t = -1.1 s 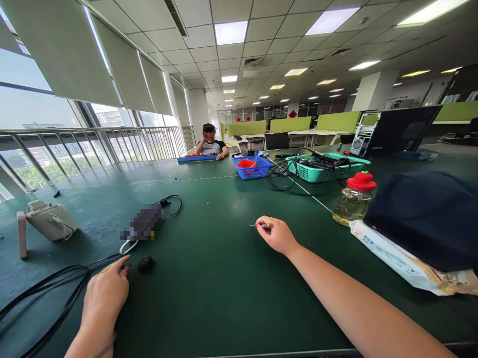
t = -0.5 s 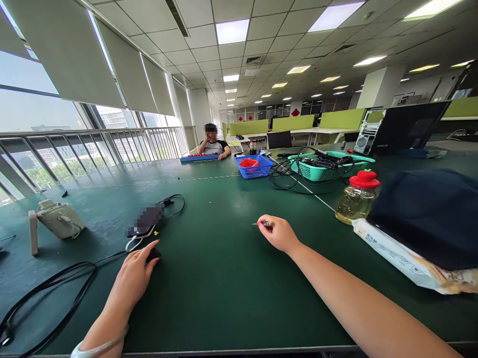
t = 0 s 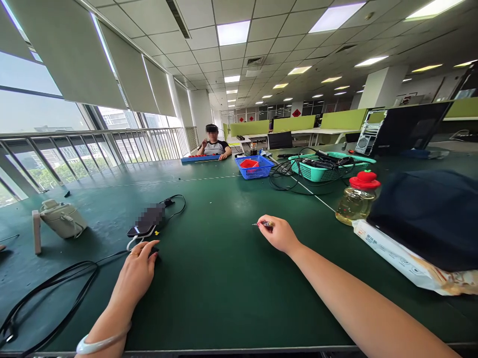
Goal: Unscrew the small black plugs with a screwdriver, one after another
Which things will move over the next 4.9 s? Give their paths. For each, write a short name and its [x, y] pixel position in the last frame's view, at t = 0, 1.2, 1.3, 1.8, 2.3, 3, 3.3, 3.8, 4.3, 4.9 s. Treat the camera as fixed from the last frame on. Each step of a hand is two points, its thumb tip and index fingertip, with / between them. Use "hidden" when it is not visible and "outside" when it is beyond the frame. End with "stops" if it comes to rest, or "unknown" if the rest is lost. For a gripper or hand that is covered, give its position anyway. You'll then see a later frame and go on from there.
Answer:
small screwdriver: [264, 225] [264, 223] [264, 224] [264, 224] [264, 223] [264, 223] [264, 224] [261, 223] [255, 235] [251, 241]
small black plug: [154, 253] [158, 255] hidden hidden hidden hidden [152, 260] [232, 227] [237, 227] [239, 227]
left hand: [155, 251]/[159, 241] [150, 265]/[163, 254] [149, 264]/[163, 255] [158, 256]/[161, 251] [152, 257]/[158, 248] [154, 261]/[161, 250] [154, 257]/[156, 252] [230, 231]/[237, 221] [238, 232]/[238, 216] [240, 233]/[240, 218]
right hand: [259, 223]/[258, 228] [260, 223]/[258, 227] [260, 223]/[258, 227] [260, 224]/[258, 228] [260, 223]/[258, 227] [259, 224]/[258, 228] [260, 224]/[258, 228] [257, 224]/[255, 225] [249, 237]/[249, 239] [247, 241]/[247, 245]

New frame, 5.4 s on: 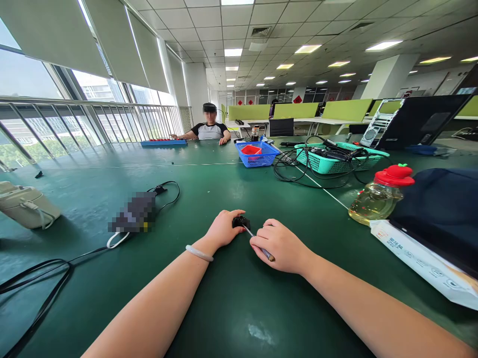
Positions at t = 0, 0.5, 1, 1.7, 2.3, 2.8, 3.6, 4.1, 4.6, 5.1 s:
small screwdriver: [259, 244] [259, 245] [259, 245] [259, 244] [259, 244] [259, 245] [261, 241] [271, 226] [271, 218] [266, 217]
right hand: [255, 244]/[256, 250] [255, 245]/[256, 251] [255, 245]/[257, 251] [254, 245]/[256, 251] [255, 244]/[256, 250] [255, 244]/[256, 250] [257, 241]/[256, 246] [263, 225]/[260, 229] [268, 217]/[271, 216] [269, 215]/[266, 214]

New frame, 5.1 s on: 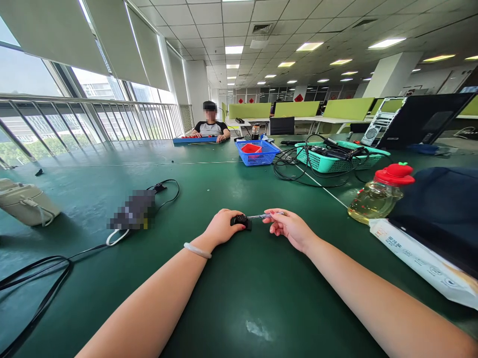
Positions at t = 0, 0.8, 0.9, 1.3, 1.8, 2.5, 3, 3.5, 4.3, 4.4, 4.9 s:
small screwdriver: [265, 216] [270, 218] [269, 222] [266, 232] [266, 229] [269, 220] [274, 218] [269, 229] [263, 235] [261, 236] [261, 230]
right hand: [268, 213]/[265, 212] [272, 216]/[268, 219] [269, 222]/[265, 224] [266, 232]/[259, 235] [266, 231]/[259, 232] [270, 218]/[267, 223] [276, 213]/[273, 219] [268, 229]/[265, 234] [259, 234]/[257, 238] [258, 236]/[256, 240] [256, 229]/[255, 233]

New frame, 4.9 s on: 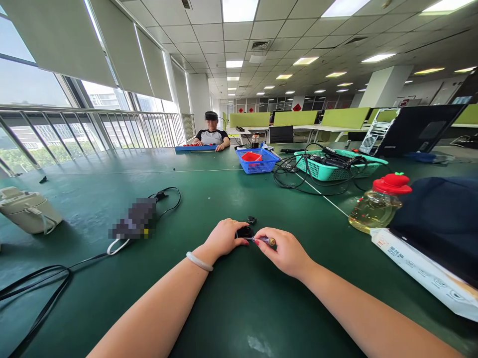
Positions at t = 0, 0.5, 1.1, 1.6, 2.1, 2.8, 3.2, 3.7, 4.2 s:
small screwdriver: [262, 240] [270, 232] [266, 232] [277, 221] [273, 219] [271, 221] [271, 221] [284, 220] [271, 226]
small black plug: [245, 234] [245, 234] [245, 232] [246, 232] [245, 233] [245, 232] [239, 231] [233, 232] [227, 233]
black plug cover: [252, 220] [252, 220] [252, 220] [252, 220] [252, 220] [252, 220] [252, 220] [252, 220] [256, 242]
left hand: [249, 243]/[248, 225] [249, 242]/[249, 225] [249, 237]/[252, 224] [245, 228]/[250, 218] [236, 228]/[239, 225] [248, 236]/[250, 232] [243, 230]/[247, 224] [257, 246]/[258, 227] [263, 247]/[263, 241]
right hand: [258, 239]/[256, 243] [268, 230]/[265, 235] [263, 229]/[261, 235] [282, 217]/[275, 221] [273, 218]/[269, 219] [270, 220]/[266, 221] [271, 221]/[266, 221] [290, 208]/[283, 218] [265, 226]/[261, 225]

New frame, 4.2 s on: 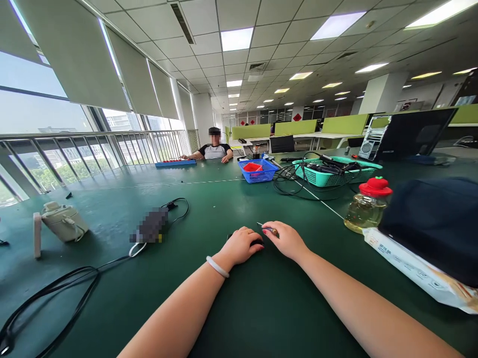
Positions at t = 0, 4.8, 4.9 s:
small screwdriver: [269, 229] [259, 245] [259, 245]
left hand: [263, 248]/[263, 243] [130, 266]/[129, 262] [130, 267]/[128, 262]

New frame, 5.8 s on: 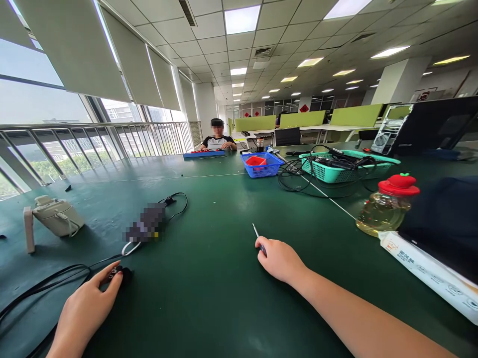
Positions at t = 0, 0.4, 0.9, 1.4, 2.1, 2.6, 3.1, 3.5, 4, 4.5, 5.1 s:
small screwdriver: [260, 241] [260, 241] [261, 242] [260, 242] [261, 242] [260, 241] [260, 241] [259, 239] [274, 223] [277, 236] [269, 241]
small black plug: [121, 275] [120, 277] [124, 276] [125, 273] hidden hidden hidden [128, 268] [242, 231] [246, 235] [245, 234]
left hand: [120, 269]/[114, 266] [123, 272]/[120, 262] [112, 281]/[117, 267] [106, 276]/[107, 272] [138, 259]/[131, 262] [140, 259]/[133, 263] [138, 257]/[135, 259] [132, 262]/[129, 259] [241, 236]/[245, 222] [248, 239]/[247, 223] [247, 238]/[245, 229]
right hand: [264, 251]/[257, 250] [264, 251]/[258, 249] [264, 251]/[257, 250] [263, 252]/[257, 250] [263, 252]/[257, 250] [263, 252]/[257, 250] [263, 253]/[257, 250] [260, 245]/[254, 246] [272, 225]/[270, 223] [271, 229]/[279, 235] [262, 239]/[259, 244]

